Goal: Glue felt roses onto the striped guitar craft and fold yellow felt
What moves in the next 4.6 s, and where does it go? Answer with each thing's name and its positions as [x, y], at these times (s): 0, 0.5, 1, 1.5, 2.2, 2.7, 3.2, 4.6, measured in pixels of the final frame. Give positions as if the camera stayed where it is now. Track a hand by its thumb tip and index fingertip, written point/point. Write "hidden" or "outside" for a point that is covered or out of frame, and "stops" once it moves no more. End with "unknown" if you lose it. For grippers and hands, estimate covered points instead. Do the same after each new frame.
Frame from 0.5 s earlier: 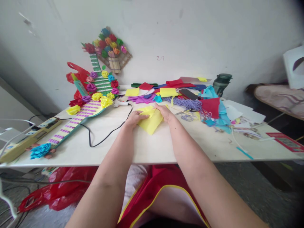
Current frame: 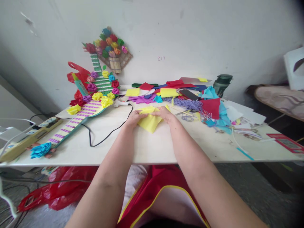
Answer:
left hand: [149, 116]/[149, 113] [149, 113]/[147, 114] [148, 111]/[144, 114] [150, 114]/[146, 116] [145, 108]/[143, 111] stops

